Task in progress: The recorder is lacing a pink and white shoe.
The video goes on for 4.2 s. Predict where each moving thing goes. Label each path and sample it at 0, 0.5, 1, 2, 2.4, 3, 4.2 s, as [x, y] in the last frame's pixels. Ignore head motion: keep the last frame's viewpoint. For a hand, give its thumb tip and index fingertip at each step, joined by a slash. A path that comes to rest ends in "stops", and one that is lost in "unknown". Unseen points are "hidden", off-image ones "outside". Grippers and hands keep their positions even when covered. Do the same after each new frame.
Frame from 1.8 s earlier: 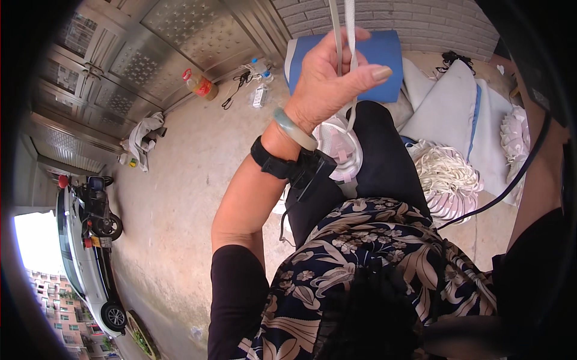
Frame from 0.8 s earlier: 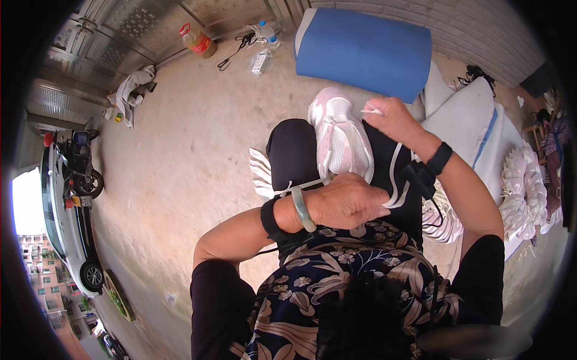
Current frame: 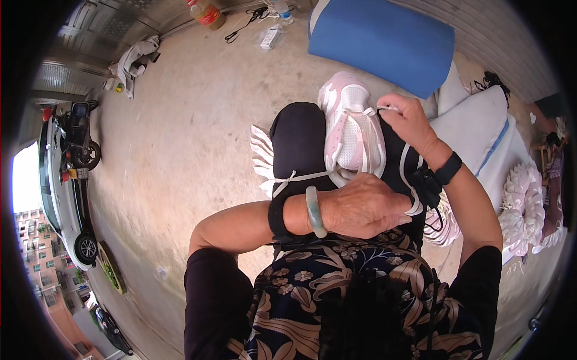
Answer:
white shoelace: [404, 171] [374, 170] [373, 173] [392, 163] [396, 157] [395, 161] [390, 158]
left hand: [403, 223]/[391, 214] [416, 257]/[402, 250] [430, 259]/[414, 249] [434, 261]/[432, 242] [430, 266]/[428, 247] [431, 269]/[427, 250] [409, 267]/[410, 246]
right hand: [381, 109]/[379, 106] [350, 105]/[363, 98] [367, 93]/[373, 98] [366, 141]/[357, 120] [370, 138]/[366, 133] [368, 150]/[367, 141] [374, 159]/[370, 146]

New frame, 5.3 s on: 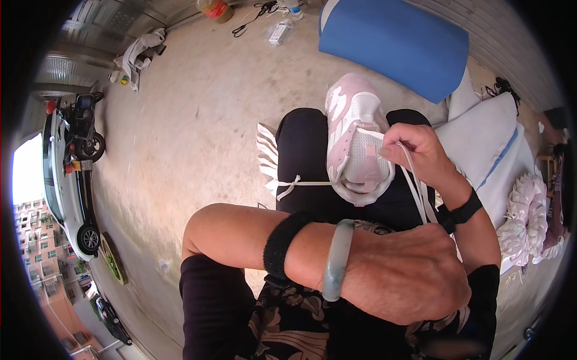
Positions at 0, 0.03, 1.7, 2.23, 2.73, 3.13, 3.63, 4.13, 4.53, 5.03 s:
white shoelace: [415, 180] [415, 180] [371, 200] [375, 202] [383, 202] [390, 196] [391, 188] [396, 189] [360, 137] [361, 131]
left hand: [429, 306]/[434, 286] [429, 306]/[433, 286] [414, 335]/[416, 321] [417, 339]/[419, 324] [409, 331]/[408, 317] [416, 325]/[417, 308] [407, 311]/[407, 293] [379, 311]/[374, 291] [169, 185]/[188, 179] [167, 135]/[178, 134]
right hand: [381, 151]/[380, 146] [386, 152]/[384, 147] [337, 212]/[328, 175] [353, 217]/[341, 198] [405, 141]/[397, 138] [350, 138]/[367, 132] [368, 125]/[376, 123] [412, 134]/[409, 126] [475, 149]/[475, 137] [525, 166]/[529, 155]

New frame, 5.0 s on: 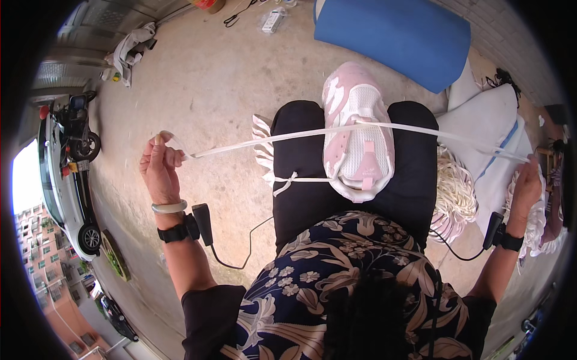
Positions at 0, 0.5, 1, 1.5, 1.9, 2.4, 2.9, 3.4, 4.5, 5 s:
left hand: [158, 138]/[170, 136] [256, 110]/[251, 104] [326, 138]/[334, 122] [238, 149]/[244, 141] [164, 156]/[167, 151] [162, 131]/[165, 136] [330, 155]/[329, 165] [333, 111]/[333, 112] [329, 133]/[332, 134] [333, 113]/[336, 111]
right hand: [527, 164]/[531, 153] [452, 153]/[456, 143] [405, 144]/[404, 136] [474, 175]/[473, 167] [523, 204]/[523, 197] [527, 191]/[526, 186] [408, 142]/[401, 147] [402, 119]/[399, 115] [390, 131]/[394, 123] [390, 142]/[392, 135]

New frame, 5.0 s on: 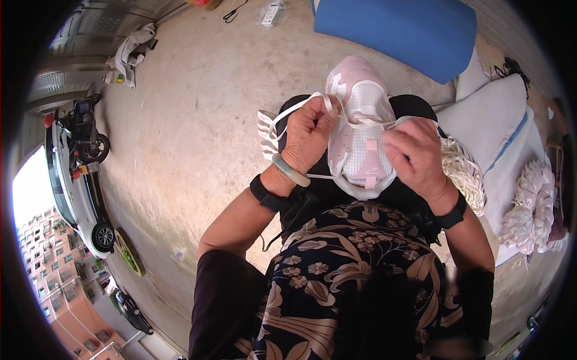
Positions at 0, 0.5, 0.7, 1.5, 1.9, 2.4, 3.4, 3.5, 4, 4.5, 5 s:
white shoelace: [359, 121] [349, 118] [349, 118] [340, 104] [348, 106] [340, 107] [364, 126] [373, 123] [371, 129] [366, 125] [365, 130]
left hand: [334, 113]/[336, 111] [337, 119]/[340, 116] [339, 119]/[340, 117] [347, 119]/[344, 114] [361, 146]/[349, 108] [344, 138]/[341, 119] [336, 135]/[342, 120] [338, 136]/[345, 121] [325, 116]/[327, 95] [338, 115]/[336, 116] [348, 140]/[340, 128]
right hand: [391, 144]/[393, 136] [370, 150]/[367, 125] [368, 149]/[369, 125] [367, 137]/[370, 114] [372, 134]/[371, 116] [356, 134]/[359, 131] [463, 182]/[464, 183] [483, 194]/[484, 197] [449, 169]/[451, 161] [408, 154]/[405, 137] [441, 175]/[441, 171]

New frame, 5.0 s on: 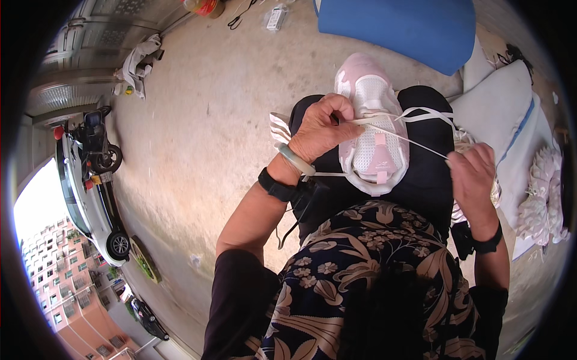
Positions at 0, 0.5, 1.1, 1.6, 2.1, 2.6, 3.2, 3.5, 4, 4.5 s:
white shoelace: [376, 122] [390, 124] [398, 134] [400, 134] [380, 125] [376, 123] [382, 122] [383, 126] [381, 126] [386, 126]
left hand: [360, 133]/[351, 122] [365, 126]/[372, 118] [380, 131]/[384, 120] [386, 129]/[392, 122] [271, 145]/[271, 146] [250, 150]/[249, 148] [362, 143]/[367, 121] [362, 143]/[369, 122] [360, 139]/[367, 123] [371, 118]/[383, 111]
right hand: [455, 163]/[455, 159] [431, 160]/[438, 138] [398, 144]/[404, 118] [403, 141]/[401, 119] [407, 138]/[414, 105] [410, 110]/[416, 93] [403, 116]/[400, 113] [403, 136]/[400, 130] [396, 129]/[400, 130] [397, 127]/[393, 128]

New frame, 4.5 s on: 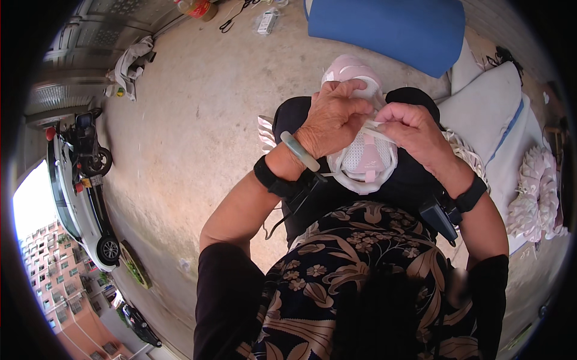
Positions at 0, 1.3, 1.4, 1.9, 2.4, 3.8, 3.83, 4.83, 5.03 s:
white shoelace: [372, 125] [372, 125] [372, 124] [373, 123] [366, 125] [363, 143] [363, 143] [359, 133] [361, 131]
left hand: [358, 118]/[369, 111] [360, 128]/[365, 122] [361, 126]/[364, 121] [366, 121]/[366, 119] [351, 135]/[340, 128] [300, 206]/[292, 206] [301, 206]/[292, 206] [276, 167]/[270, 164] [335, 176]/[326, 145]
right hand: [383, 126]/[379, 127] [381, 123]/[382, 128] [380, 127]/[380, 125] [380, 125]/[380, 120] [383, 113]/[381, 117] [374, 119]/[383, 129] [374, 119]/[384, 129] [390, 160]/[396, 140] [386, 159]/[394, 138]

